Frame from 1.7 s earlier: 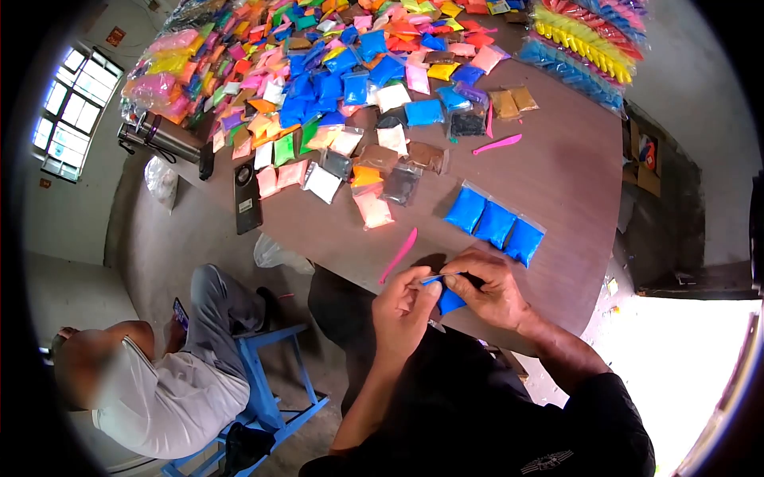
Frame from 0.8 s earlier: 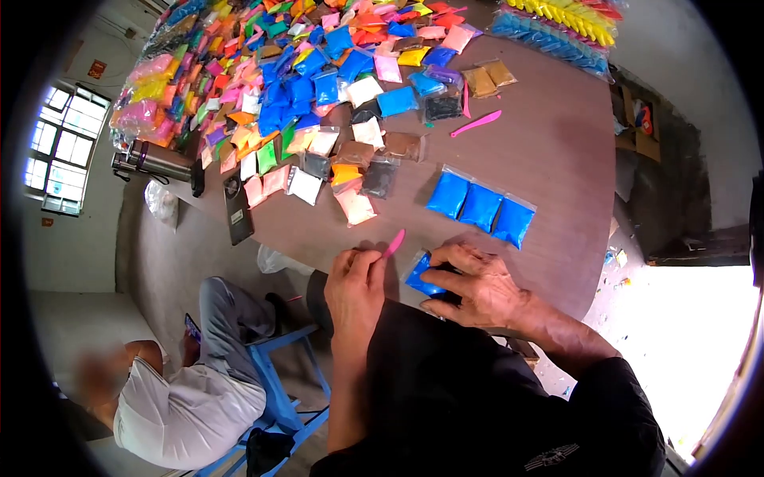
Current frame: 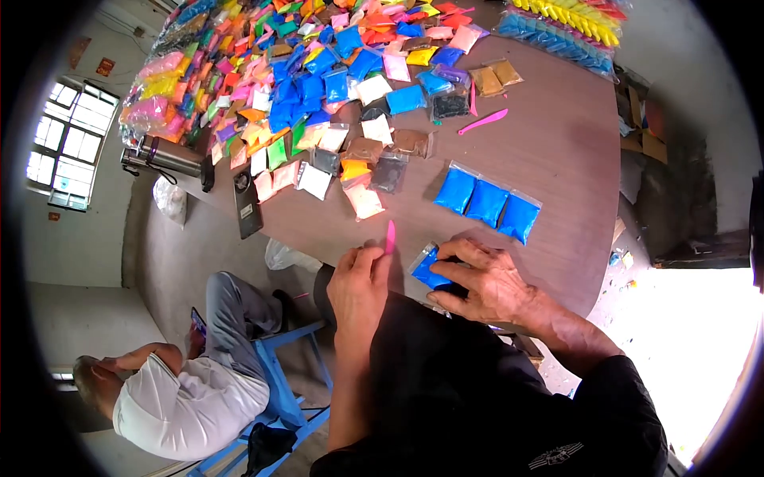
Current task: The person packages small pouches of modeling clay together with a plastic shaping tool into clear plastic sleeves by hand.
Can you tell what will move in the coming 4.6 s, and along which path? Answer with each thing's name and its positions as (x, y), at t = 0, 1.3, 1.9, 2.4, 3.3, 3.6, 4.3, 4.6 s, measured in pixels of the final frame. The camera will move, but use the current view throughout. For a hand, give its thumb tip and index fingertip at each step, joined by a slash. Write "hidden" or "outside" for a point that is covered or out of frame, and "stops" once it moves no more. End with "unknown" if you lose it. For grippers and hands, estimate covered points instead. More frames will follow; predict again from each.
blue clay pouch: (432, 270) (432, 273) (433, 274) (429, 279) (431, 285) (427, 285) (421, 290) (430, 288)
pink plastic shaping tool: (389, 244) (396, 264) (407, 249) (407, 275) (421, 275) (405, 258) (402, 290) (419, 298)
left hand: (384, 259)/(376, 254) (390, 275)/(386, 270) (401, 259)/(399, 256) (404, 285)/(400, 283) (416, 281)/(410, 282) (399, 267)/(393, 267) (401, 298)/(397, 294) (415, 307)/(408, 304)

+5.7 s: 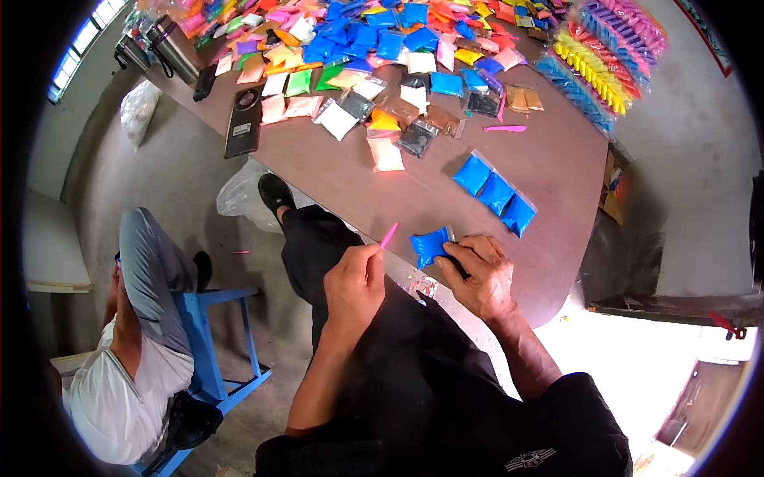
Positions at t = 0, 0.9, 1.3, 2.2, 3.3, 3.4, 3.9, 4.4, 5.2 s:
blue clay pouch: (431, 247) (431, 244) (431, 246) (445, 259) stops
pink plastic shaping tool: (386, 240) (414, 233) (417, 230) (423, 252) (429, 256) (434, 264) (429, 262) (433, 265) (426, 261)
left hand: (380, 252)/(377, 249) (401, 236)/(400, 232) (405, 233)/(405, 228) (414, 264)/(410, 260) (416, 264)/(421, 250) (419, 272)/(425, 261) (418, 271)/(421, 264) (424, 271)/(421, 268) (422, 271)/(416, 269)
right hand: (442, 261)/(449, 248) (451, 267)/(443, 251) (449, 267)/(444, 253) (439, 286)/(442, 271) (451, 282)/(454, 262) (450, 282)/(453, 262) (446, 286)/(451, 264) (451, 278)/(454, 264) (452, 276)/(455, 263)

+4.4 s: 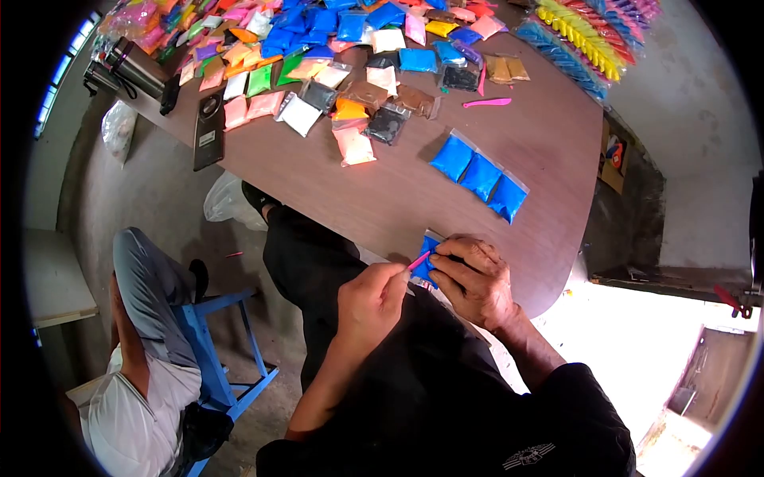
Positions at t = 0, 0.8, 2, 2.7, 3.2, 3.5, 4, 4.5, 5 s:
blue clay pouch: (430, 259) (428, 260) (445, 257) (458, 163) (451, 153) stops
pink plastic shaping tool: (414, 264) (406, 260) (382, 227) (358, 232) (360, 229) (364, 226) (366, 227) (357, 223) (351, 215)
left hand: (405, 271)/(402, 268) (402, 272)/(397, 269) (378, 239)/(374, 236) (354, 245)/(349, 239) (354, 239)/(348, 234) (359, 234)/(352, 231) (356, 238)/(350, 233) (345, 232)/(339, 228) (342, 224)/(334, 219)
right hand: (436, 275)/(437, 261) (437, 273)/(438, 260) (445, 286)/(451, 254) (473, 193)/(478, 161) (456, 173)/(458, 140) (448, 176)/(455, 140) (415, 134)/(406, 102) (333, 61)/(328, 46) (348, 40)/(343, 12)

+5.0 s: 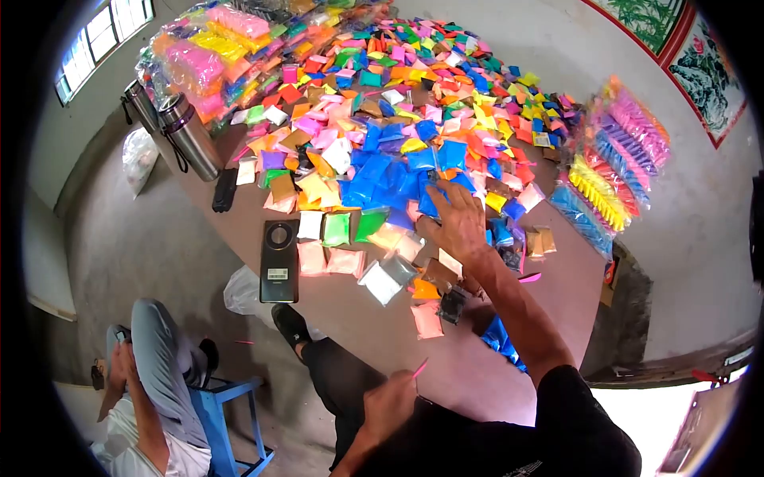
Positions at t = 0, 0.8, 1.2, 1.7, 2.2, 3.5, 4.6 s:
pink plastic shaping tool: (417, 372) (404, 324) (398, 336) stops
blue clay pouch: (430, 199) (486, 289) (441, 364) (414, 395) (432, 390) (419, 395) (409, 401)
left hand: (413, 381)/(408, 378) (412, 354)/(410, 336) (432, 375)/(429, 363) (410, 397)/(402, 388) (426, 383)/(420, 378) (419, 403)/(417, 401) (407, 410)/(408, 406)
right hand: (430, 216)/(430, 186) (506, 291)/(494, 301) (456, 372)/(442, 361) (417, 388)/(407, 381) (437, 376)/(430, 375) (427, 387)/(417, 390) (415, 395)/(410, 391)

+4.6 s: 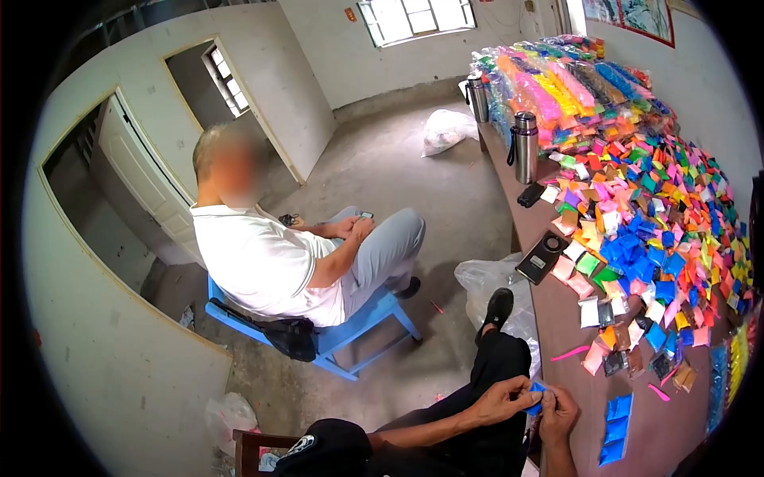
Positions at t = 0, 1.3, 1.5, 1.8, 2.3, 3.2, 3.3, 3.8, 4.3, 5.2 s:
blue clay pouch: (535, 398) (524, 394) (523, 395) (522, 395) (522, 398) (518, 397) (519, 397) (518, 399) (520, 397) (524, 396)
left hand: (535, 394)/(535, 396) (524, 404)/(523, 403) (522, 407)/(520, 404) (523, 408)/(525, 405) (519, 400)/(523, 397) (517, 387)/(522, 387) (518, 386)/(523, 386) (520, 387)/(523, 388) (520, 388)/(520, 396) (521, 397)/(527, 400)
right hand: (546, 392)/(544, 390) (535, 394)/(533, 393) (534, 395)/(533, 393) (534, 394)/(533, 391) (529, 397)/(529, 392) (526, 394)/(528, 390) (526, 395)/(529, 391) (530, 391)/(531, 389) (527, 393)/(530, 389) (535, 389)/(537, 387)

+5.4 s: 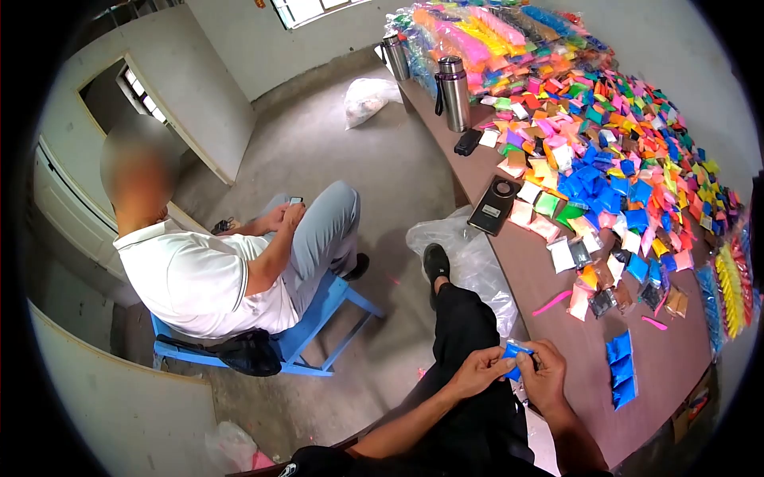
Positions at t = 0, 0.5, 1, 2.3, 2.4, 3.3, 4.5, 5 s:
blue clay pouch: (513, 361) (513, 363) (511, 366) (531, 373) (534, 371) (528, 371) stops
left hand: (512, 362)/(516, 364) (508, 356)/(513, 359) (503, 354)/(510, 351) (525, 377)/(530, 375) (525, 378)/(530, 375) (523, 368)/(531, 366) (521, 362)/(527, 363) (521, 367)/(523, 370)
right hand: (521, 355)/(524, 350) (520, 356)/(522, 350) (517, 358)/(520, 353) (534, 372)/(534, 376) (538, 370)/(537, 377) (534, 369)/(534, 364) stops

